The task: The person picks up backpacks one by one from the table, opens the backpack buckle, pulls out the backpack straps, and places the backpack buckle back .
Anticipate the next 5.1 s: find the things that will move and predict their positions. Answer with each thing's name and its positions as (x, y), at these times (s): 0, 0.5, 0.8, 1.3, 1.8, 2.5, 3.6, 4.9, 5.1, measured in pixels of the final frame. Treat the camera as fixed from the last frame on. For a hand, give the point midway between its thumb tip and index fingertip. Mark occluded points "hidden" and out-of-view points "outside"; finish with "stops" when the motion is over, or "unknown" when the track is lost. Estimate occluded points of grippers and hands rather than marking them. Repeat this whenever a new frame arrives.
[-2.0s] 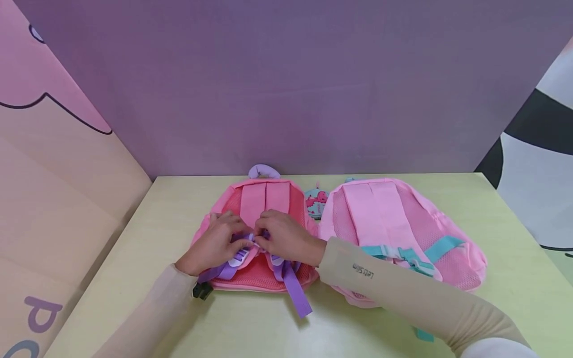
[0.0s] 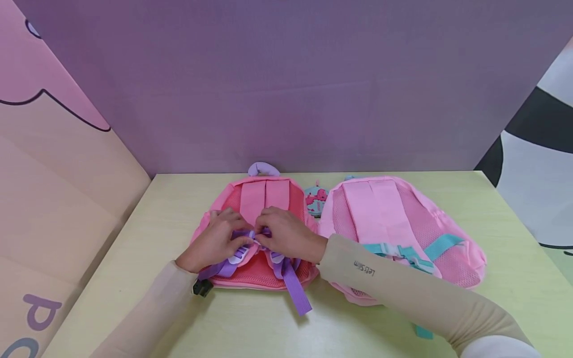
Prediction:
right hand: (269, 236) (273, 235) (268, 236) (272, 236) (269, 235) (270, 236) (270, 238) (284, 229) (289, 220)

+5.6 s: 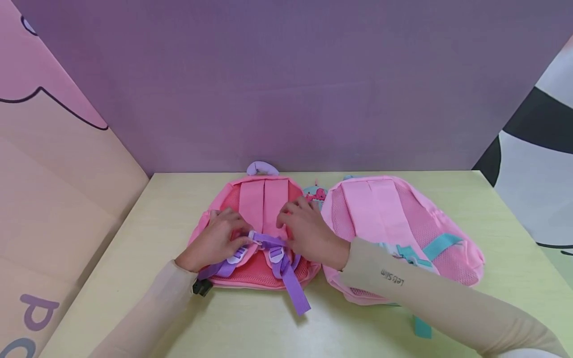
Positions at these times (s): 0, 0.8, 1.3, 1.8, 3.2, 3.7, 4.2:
right hand: (292, 233) (267, 239) (265, 237) (264, 236) (270, 235) stops

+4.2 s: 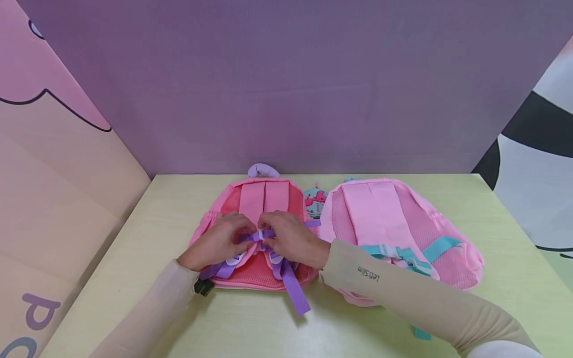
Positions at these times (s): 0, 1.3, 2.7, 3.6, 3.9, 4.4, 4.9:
right hand: (274, 235) (277, 233) (279, 233) (281, 232) (282, 232) stops

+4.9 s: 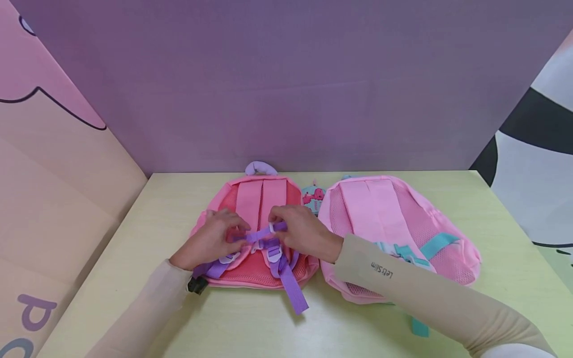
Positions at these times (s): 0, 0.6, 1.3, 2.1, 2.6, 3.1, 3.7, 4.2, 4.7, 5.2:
right hand: (284, 228) (282, 228) (287, 228) (288, 228) (288, 230) (290, 230) (288, 228) (291, 227) (293, 225) (296, 224)

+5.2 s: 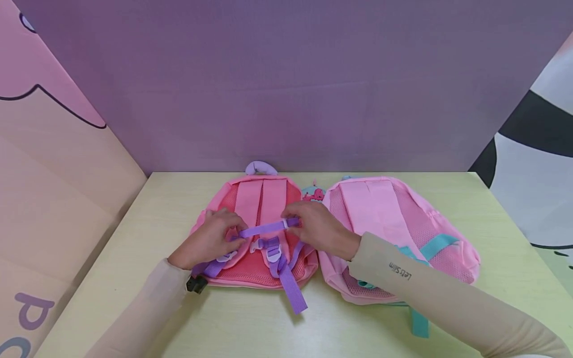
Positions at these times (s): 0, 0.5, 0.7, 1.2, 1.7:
left hand: (259, 238) (262, 239) (265, 240) (263, 234) (279, 234)
right hand: (296, 224) (303, 226) (304, 227) (305, 229) (326, 221)

